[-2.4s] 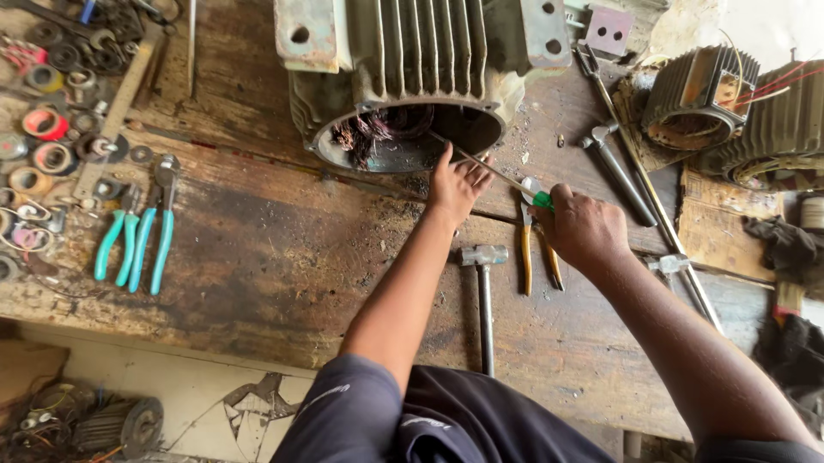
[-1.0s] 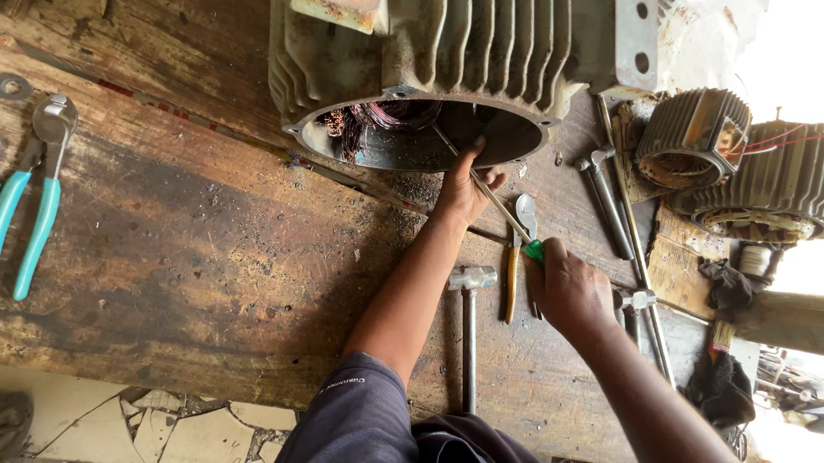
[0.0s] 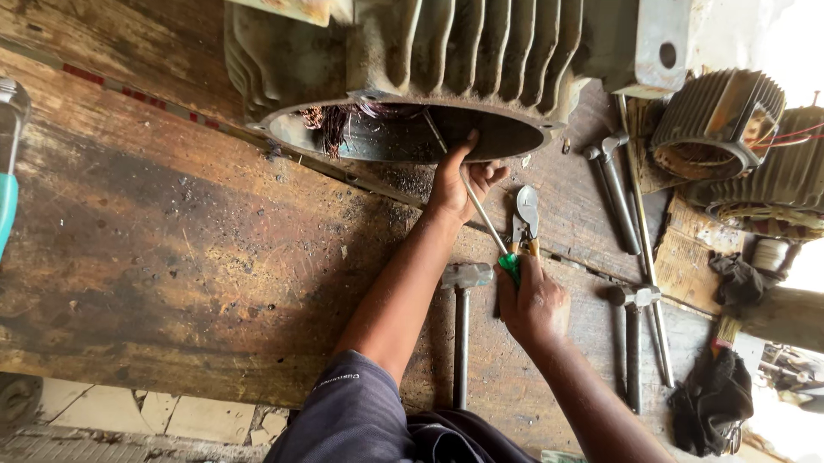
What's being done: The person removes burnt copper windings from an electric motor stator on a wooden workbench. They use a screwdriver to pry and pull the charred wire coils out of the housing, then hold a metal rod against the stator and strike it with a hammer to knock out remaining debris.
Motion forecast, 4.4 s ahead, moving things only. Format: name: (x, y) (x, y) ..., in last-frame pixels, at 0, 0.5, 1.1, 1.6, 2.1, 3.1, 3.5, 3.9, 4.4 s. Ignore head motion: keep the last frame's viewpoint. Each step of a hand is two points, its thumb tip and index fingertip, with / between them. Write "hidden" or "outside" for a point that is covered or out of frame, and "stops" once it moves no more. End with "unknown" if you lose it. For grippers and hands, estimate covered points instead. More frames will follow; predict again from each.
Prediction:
long green-handled screwdriver: (483, 215) (483, 219) (480, 212) (472, 219) (467, 228) (404, 236) (344, 231) (335, 231) (337, 235)
left hand: (469, 137)/(486, 148) (471, 136)/(493, 147) (463, 129)/(492, 140) (410, 145)/(483, 148) (411, 144)/(483, 147) (387, 154)/(415, 185) (372, 159)/(381, 188) (364, 157)/(381, 179) (359, 162)/(366, 176)
right hand: (499, 268)/(515, 266) (492, 268)/(508, 268) (488, 260)/(506, 265) (480, 268)/(497, 263) (472, 268)/(491, 262) (402, 294)/(418, 266) (318, 282)/(339, 268) (329, 247)/(330, 236) (364, 219)/(363, 218)

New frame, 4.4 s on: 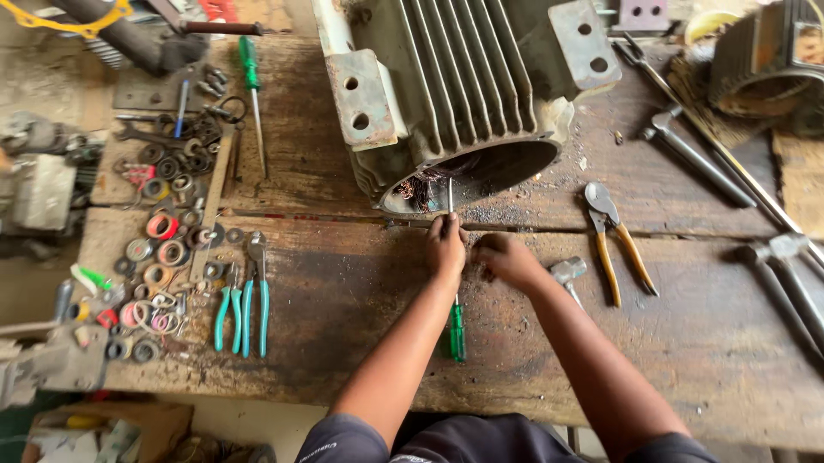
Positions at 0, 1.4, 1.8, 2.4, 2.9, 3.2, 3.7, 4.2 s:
long green-handled screwdriver: (455, 271) (437, 271) (441, 262) (478, 262) (444, 252) (424, 257) (428, 259) (439, 255)
left hand: (453, 210)/(462, 219) (439, 208)/(446, 217) (453, 202)/(460, 210) (469, 197)/(480, 212) (452, 206)/(459, 221) (430, 205)/(436, 227) (428, 202)/(432, 215) (436, 198)/(450, 220)
right hand: (470, 252)/(470, 252) (438, 283)/(437, 271) (433, 265)/(436, 252) (478, 309)/(475, 298) (434, 286)/(450, 272) (422, 294)/(427, 278) (431, 284)/(430, 278) (436, 277)/(430, 279)

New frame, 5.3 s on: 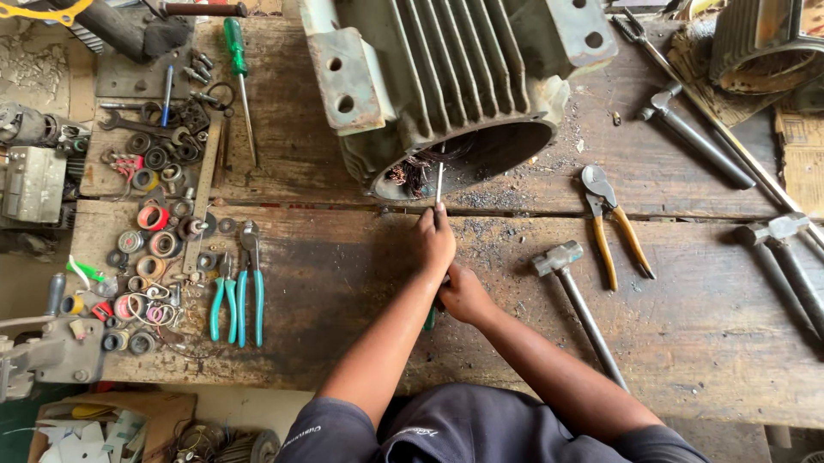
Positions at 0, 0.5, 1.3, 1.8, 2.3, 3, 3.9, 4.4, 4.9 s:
long green-handled screwdriver: (435, 248) (437, 236) (423, 243) (430, 243) (433, 250) (432, 245) (425, 240) (428, 246) (415, 238)
right hand: (436, 283)/(432, 277) (431, 272)/(426, 262) (410, 278)/(413, 264) (425, 275)/(429, 262) (430, 291)/(436, 279) (429, 281)/(432, 269) (417, 273)/(415, 266) (420, 268)/(414, 265) (416, 281)/(429, 271)

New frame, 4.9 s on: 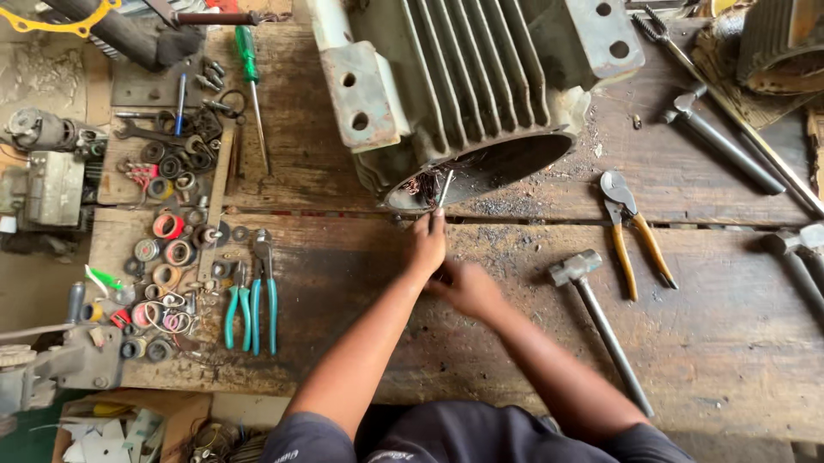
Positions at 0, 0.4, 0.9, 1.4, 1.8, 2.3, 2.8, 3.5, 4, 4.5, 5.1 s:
long green-handled screwdriver: (429, 244) (448, 241) (455, 236) (496, 233) (463, 242) (439, 254) (437, 258) (441, 260) (431, 254) (435, 248) (432, 257)
burnt copper winding bundle: (429, 184) (429, 184) (429, 184) (429, 184) (429, 184) (439, 185) (436, 186) (434, 193) (432, 188) (430, 190) (426, 208)
left hand: (439, 208)/(444, 228) (464, 186)/(467, 204) (473, 169)/(477, 193) (491, 156)/(501, 186) (468, 191)/(482, 212) (448, 197)/(459, 214) (447, 204)/(458, 217) (449, 210)/(457, 227) (439, 258)/(430, 260) (437, 260)/(428, 265) (435, 266)/(427, 272)
right hand: (430, 289)/(443, 278) (441, 274)/(444, 267) (430, 280)/(448, 270) (485, 282)/(503, 266) (455, 302)/(476, 294) (465, 187)/(458, 182) (447, 177)/(448, 175) (445, 183)/(447, 178) (446, 171)/(444, 171) (452, 176)/(445, 173) (447, 202)/(453, 196)

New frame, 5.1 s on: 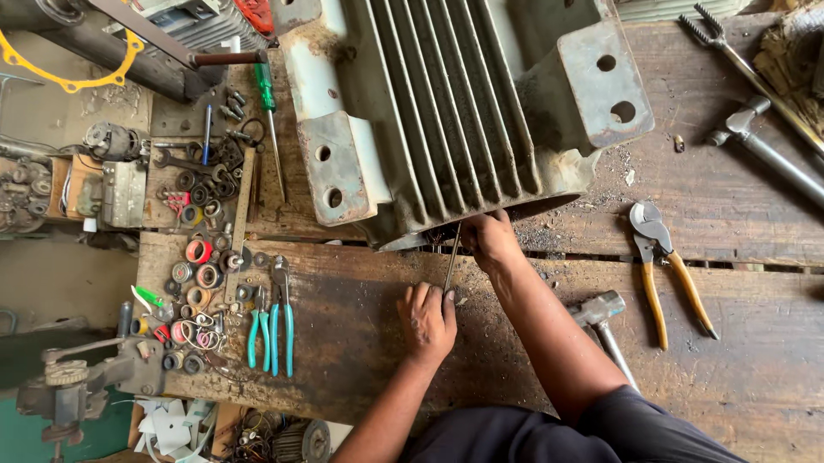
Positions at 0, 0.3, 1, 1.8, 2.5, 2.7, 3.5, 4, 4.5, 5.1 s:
long green-handled screwdriver: (448, 283) (448, 279) (452, 275) (451, 282) (464, 275) (469, 276) (487, 266) (489, 265) (501, 278) (496, 271)
left hand: (451, 292)/(443, 298) (452, 288)/(447, 293) (466, 281)/(460, 289) (482, 273)/(470, 277) (492, 272)/(484, 278) (493, 263)/(488, 268) (423, 208)/(413, 207) (431, 101)/(373, 49) (467, 101)/(404, 54) (490, 113)/(420, 46)
right hand: (468, 222)/(473, 216) (469, 214)/(472, 206) (512, 177)/(516, 170) (481, 150)/(490, 112) (492, 154)/(515, 138) (482, 285)/(500, 267) (480, 284)/(485, 282) (476, 270)/(484, 262) (503, 283)/(503, 270) (503, 261)/(512, 251)

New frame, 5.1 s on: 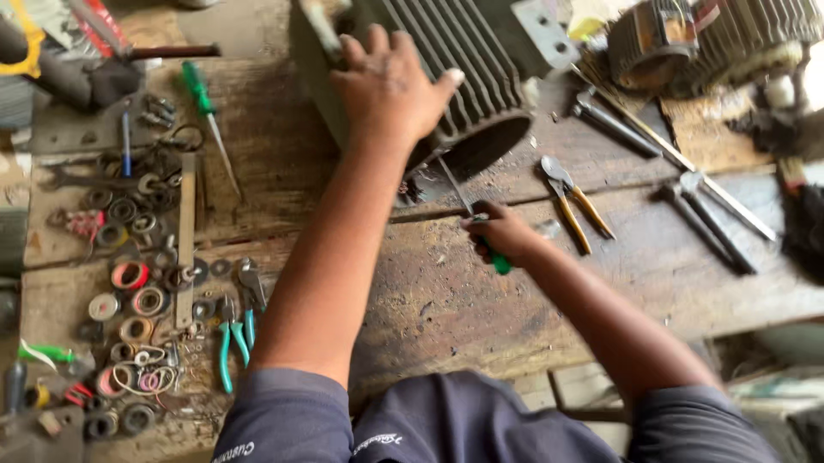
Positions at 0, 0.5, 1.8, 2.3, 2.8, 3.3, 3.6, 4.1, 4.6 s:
long green-handled screwdriver: (470, 213) (483, 202) (644, 231) (651, 228) stops
left hand: (460, 73)/(394, 31) (460, 80)/(399, 44) (427, 376)/(417, 363) (478, 330)/(485, 309) (481, 332)/(530, 269) (396, 361)/(462, 317) (377, 382)/(398, 359) (452, 333)/(460, 339) (465, 319)/(467, 324)
right hand: (462, 219)/(462, 215) (478, 216)/(479, 210) (635, 267)/(640, 244) (545, 368)/(543, 321) (531, 384)/(514, 327) (453, 409)/(440, 341) (536, 294)/(550, 275) (551, 227)/(570, 204) (561, 205)/(557, 209)

